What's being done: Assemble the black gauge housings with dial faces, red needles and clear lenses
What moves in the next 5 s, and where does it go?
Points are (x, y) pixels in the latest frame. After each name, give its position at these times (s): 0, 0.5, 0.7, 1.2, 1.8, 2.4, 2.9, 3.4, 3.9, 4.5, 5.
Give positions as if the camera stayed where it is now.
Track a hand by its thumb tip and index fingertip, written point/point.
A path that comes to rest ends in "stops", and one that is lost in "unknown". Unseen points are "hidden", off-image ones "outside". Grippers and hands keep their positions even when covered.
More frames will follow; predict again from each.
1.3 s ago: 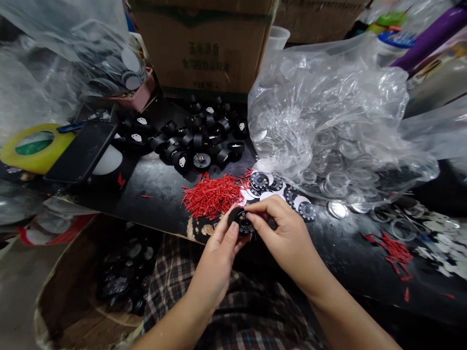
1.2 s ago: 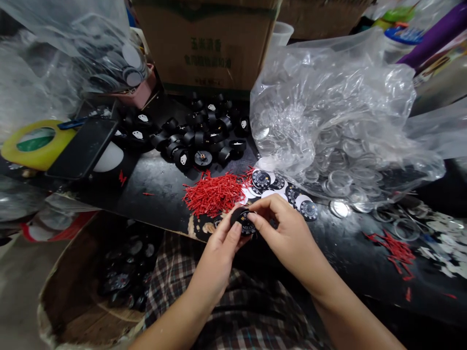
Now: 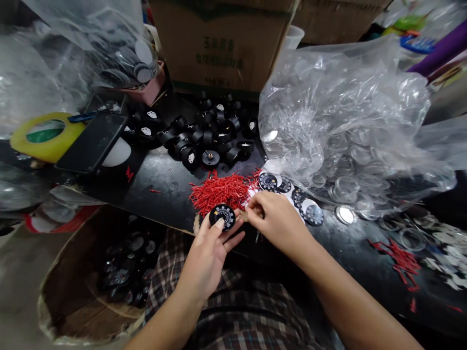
black gauge housing: (223, 219) (229, 213) (235, 218) (245, 214) (247, 222) (250, 216) (251, 213) (253, 215) (260, 234) hidden hidden
printed dial face: (223, 218) (229, 213) (236, 218) (248, 214) hidden hidden (253, 214) (254, 215) hidden hidden hidden
clear round lens: hidden hidden hidden hidden hidden hidden (324, 183) (276, 214) (261, 236) hidden hidden
black gauge housing: (190, 157) (190, 157) (190, 157) (190, 157) (190, 157) (190, 157) (190, 157) (190, 157) (190, 157) (190, 157) (180, 164)
left hand: (225, 216)/(229, 209) (231, 216)/(237, 208) (233, 216)/(232, 202) (250, 221)/(250, 206) (250, 231)/(250, 212) (250, 223)/(249, 206) (249, 217)/(249, 201) (246, 211)/(257, 206) (268, 237)/(268, 212) (164, 204)/(163, 189) (180, 166)/(180, 160)
right hand: (247, 208)/(250, 213) (254, 220)/(253, 220) (256, 219)/(257, 223) (256, 221)/(257, 228) (259, 231)/(259, 243) (259, 222)/(256, 227) (313, 189)/(306, 183) (293, 209)/(283, 197) (268, 205)/(266, 226) (232, 223)/(235, 237) (282, 207)/(282, 198)

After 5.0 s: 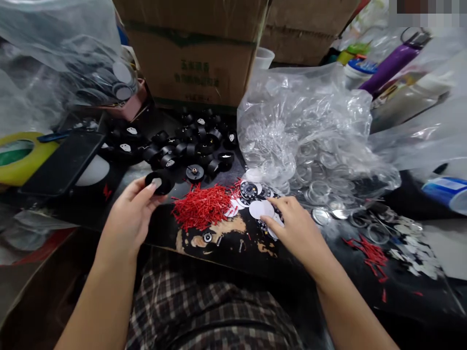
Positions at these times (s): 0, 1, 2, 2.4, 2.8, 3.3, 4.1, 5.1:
black gauge housing: (159, 182) (232, 229) (211, 233) (212, 227) (214, 226) (198, 226) (210, 235) (229, 230)
printed dial face: (266, 209) (236, 231) (211, 233) (212, 227) (214, 226) (199, 226) (209, 235) (232, 229)
red gauge needle: hidden hidden hidden hidden (231, 223) (231, 229) (231, 241) (231, 234)
left hand: (158, 185)/(158, 178) (230, 230)/(232, 216) (211, 231)/(212, 221) (210, 227)/(210, 216) (212, 226)/(214, 215) (197, 227)/(195, 214) (211, 238)/(217, 230) (234, 238)/(234, 223)
right hand: (261, 216)/(261, 207) (241, 221)/(241, 224) (236, 210)/(237, 213) (239, 213)/(239, 217) (235, 224)/(236, 228) (244, 231)/(240, 235) (235, 239)/(233, 240) (240, 237)/(242, 246)

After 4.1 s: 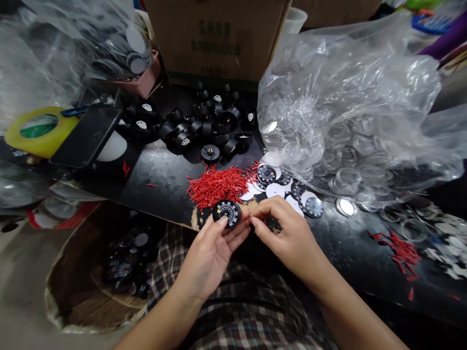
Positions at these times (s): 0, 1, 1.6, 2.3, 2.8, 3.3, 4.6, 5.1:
black gauge housing: (227, 214) (248, 210) (248, 211) (252, 207) (252, 206) (259, 218) hidden hidden
printed dial face: (227, 214) (251, 210) (250, 211) (254, 208) (254, 207) (260, 218) hidden hidden
red gauge needle: (250, 221) (250, 214) (249, 213) (254, 208) (253, 207) (259, 218) hidden hidden
clear round lens: hidden hidden hidden hidden (339, 179) (262, 217) hidden hidden
black gauge housing: (210, 154) (210, 154) (210, 154) (210, 154) (210, 154) (210, 154) (210, 148) (228, 204)
left hand: (229, 216)/(235, 209) (254, 218)/(253, 203) (253, 219)/(253, 200) (251, 209)/(249, 194) (250, 206)/(252, 194) (258, 211)/(264, 201) (216, 153)/(209, 136) (221, 197)/(235, 192)
right hand: (253, 220)/(251, 220) (260, 218)/(261, 227) (260, 221)/(262, 229) (294, 184)/(288, 186) (323, 180)/(320, 175) (271, 205)/(256, 199) (255, 223)/(253, 235) (280, 193)/(281, 192)

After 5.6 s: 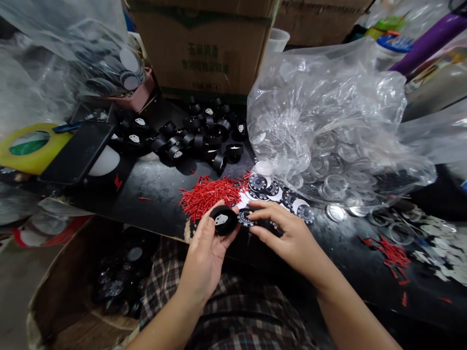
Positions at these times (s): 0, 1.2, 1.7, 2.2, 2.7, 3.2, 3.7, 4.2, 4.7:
black gauge housing: (223, 221) (245, 223) (244, 231) (210, 228) (222, 220) (233, 218) (232, 223) (233, 222) (237, 218)
printed dial face: (247, 217) (248, 224) (229, 226) (210, 228) (223, 219) (237, 216) (237, 219) (237, 222) (239, 224)
left hand: (211, 216)/(221, 203) (240, 227)/(243, 209) (246, 243)/(250, 218) (212, 228)/(212, 218) (220, 219)/(223, 210) (237, 222)/(236, 207) (235, 228)/(236, 215) (237, 228)/(237, 209) (237, 223)/(236, 209)
right hand: (253, 228)/(248, 218) (256, 221)/(243, 204) (251, 232)/(245, 223) (235, 209)/(236, 213) (240, 222)/(241, 222) (242, 222)/(242, 230) (243, 229)/(247, 241) (245, 228)/(241, 227) (246, 222)/(244, 228)

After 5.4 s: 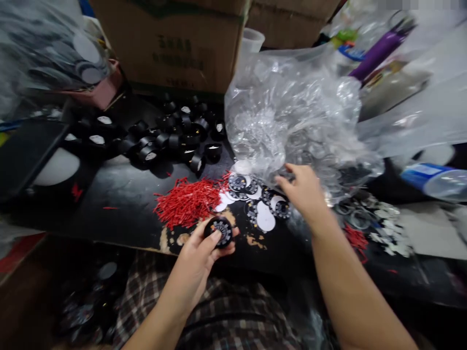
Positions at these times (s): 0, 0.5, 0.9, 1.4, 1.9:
black gauge housing: (218, 232) (226, 229) (225, 232) (233, 248) (185, 272)
clear round lens: hidden (281, 178) (280, 181) (233, 250) (185, 274)
left hand: (222, 228)/(224, 220) (222, 226)/(227, 216) (225, 231)/(228, 218) (236, 248)/(237, 225) (181, 273)/(185, 250)
right hand: (280, 178)/(281, 169) (271, 182)/(274, 173) (276, 187)/(273, 176) (232, 224)/(233, 235) (216, 222)/(216, 230)

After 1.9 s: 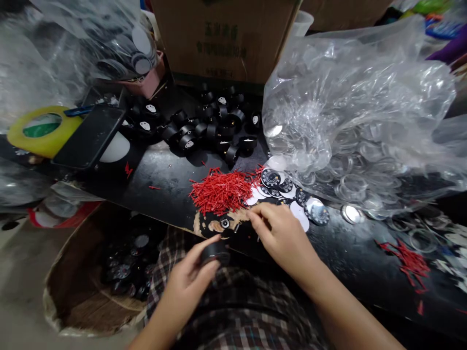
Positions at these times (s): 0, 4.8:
left hand: (212, 255)/(214, 234) (173, 122)/(165, 113)

